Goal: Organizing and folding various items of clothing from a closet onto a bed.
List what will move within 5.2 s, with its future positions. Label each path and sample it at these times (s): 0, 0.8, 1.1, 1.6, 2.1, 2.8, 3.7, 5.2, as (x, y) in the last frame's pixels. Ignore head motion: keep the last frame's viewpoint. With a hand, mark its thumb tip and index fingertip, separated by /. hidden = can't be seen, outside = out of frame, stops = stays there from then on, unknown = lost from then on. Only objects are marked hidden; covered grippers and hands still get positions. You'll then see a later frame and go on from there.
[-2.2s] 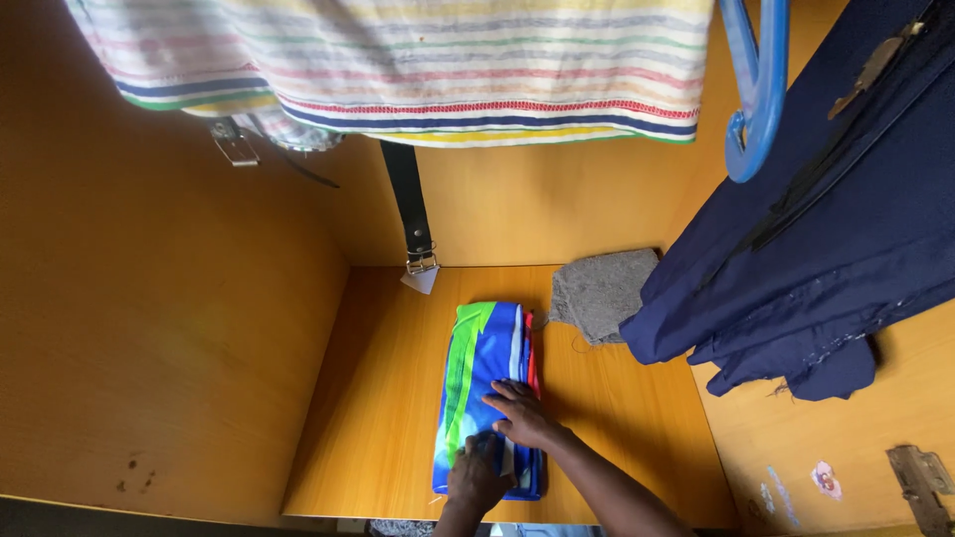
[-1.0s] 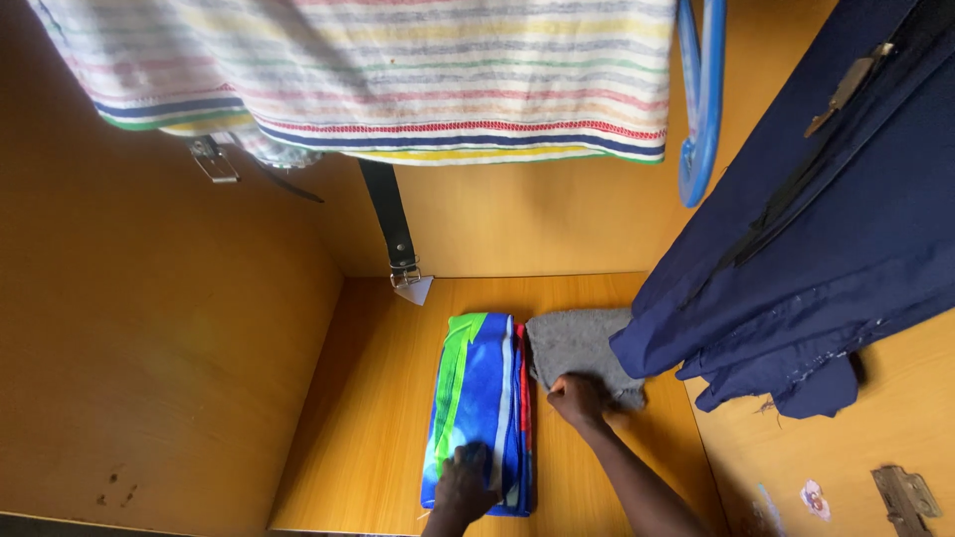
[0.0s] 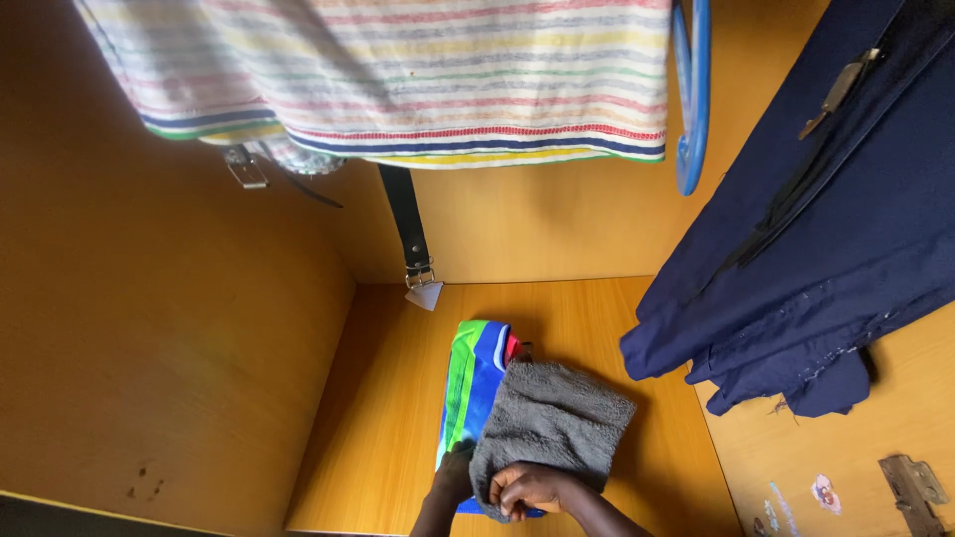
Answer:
grey towel: (552, 428) (561, 439) (562, 450) (481, 391) (486, 396) (454, 470) (442, 471) (432, 352)
folded blue, green and red clothes: (473, 391) (473, 391) (473, 391) (473, 391) (498, 501) (493, 387) hidden (457, 450)
left hand: (489, 476)/(487, 450) (512, 451)/(516, 448) (529, 451)/(535, 440) (453, 397)/(449, 376) (457, 432)/(466, 443) (396, 456)/(442, 432) (377, 465)/(409, 449) (428, 410)/(416, 390)
right hand: (503, 508)/(496, 504) (610, 436)/(626, 429) (596, 448)/(584, 443) (543, 387)/(536, 376) (512, 415)/(524, 416) (529, 489)/(518, 466) (496, 465)/(484, 464) (478, 364)/(473, 368)

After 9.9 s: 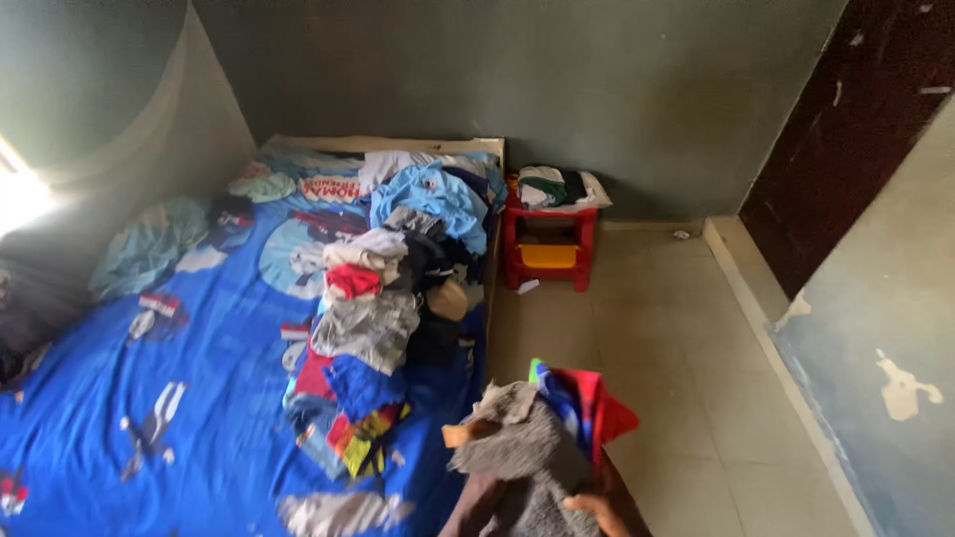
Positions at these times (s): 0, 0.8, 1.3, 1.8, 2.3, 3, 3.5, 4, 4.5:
grey towel: (522, 459) (518, 304) (516, 258) (479, 226) (447, 197) (418, 189) (418, 189) (418, 189) hidden
folded blue, green and red clothes: (579, 406) (472, 274) (465, 241) (438, 195) (406, 182) (409, 198) stops
left hand: (512, 464)/(519, 454) (483, 255)/(491, 257) (475, 199)/(476, 204) (448, 167)/(455, 168) (421, 143)/(418, 146) (421, 173)/(415, 181) (433, 169)/(429, 175) (443, 180)/(434, 184) (480, 227)/(462, 234)

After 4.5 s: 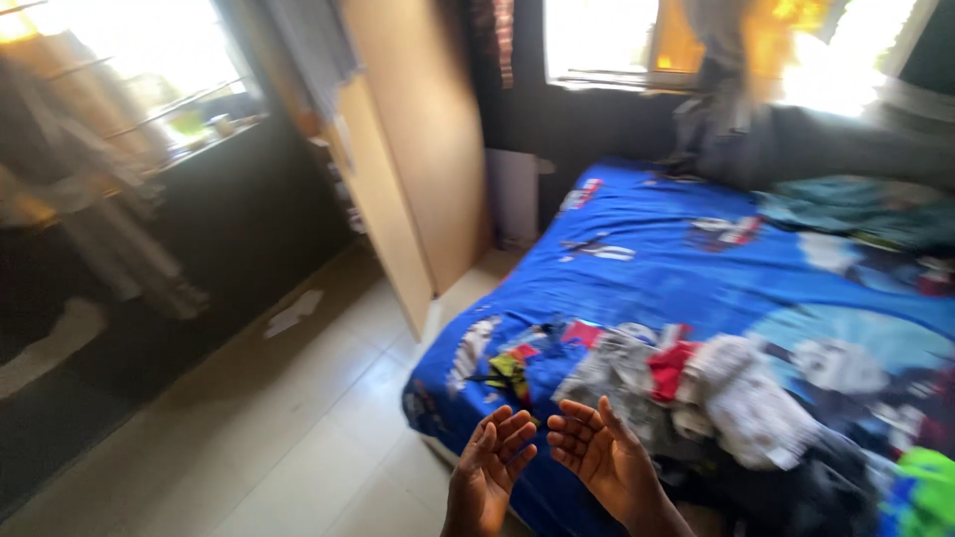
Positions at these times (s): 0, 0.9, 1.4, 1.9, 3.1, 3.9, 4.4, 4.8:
folded white paper: hidden hidden (396, 123) (396, 123) (396, 123) (396, 123) (395, 123) (363, 130)
left hand: (484, 426)/(504, 410) (275, 395)/(294, 371) (199, 301)/(221, 292) (207, 259)/(224, 252) (256, 129)/(270, 132) (292, 96)/(303, 100) (301, 98)/(311, 103) (308, 98)/(317, 101)
right hand: (609, 399)/(563, 407) (329, 320)/(309, 340) (251, 249)/(234, 262) (236, 203)/(221, 213) (290, 128)/(284, 132) (353, 139)/(353, 146) (377, 117)/(390, 114) (344, 130)/(359, 122)

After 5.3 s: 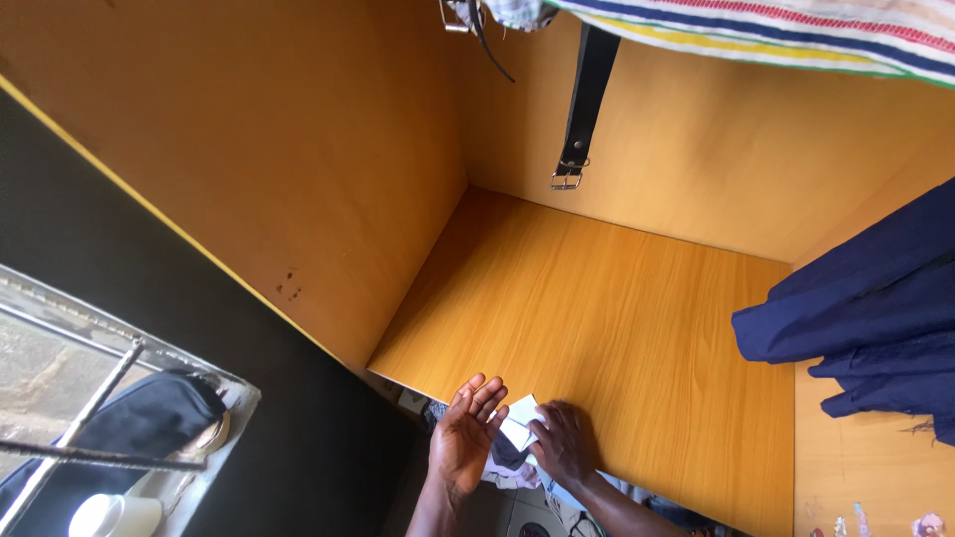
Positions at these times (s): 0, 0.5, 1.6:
folded white paper: (519, 421) (518, 445) (475, 419)
left hand: (464, 392)/(481, 380) (483, 409)/(498, 403) (428, 439)/(437, 436)
right hand: (533, 444)/(533, 428) (548, 451)/(536, 442) (484, 425)/(479, 420)

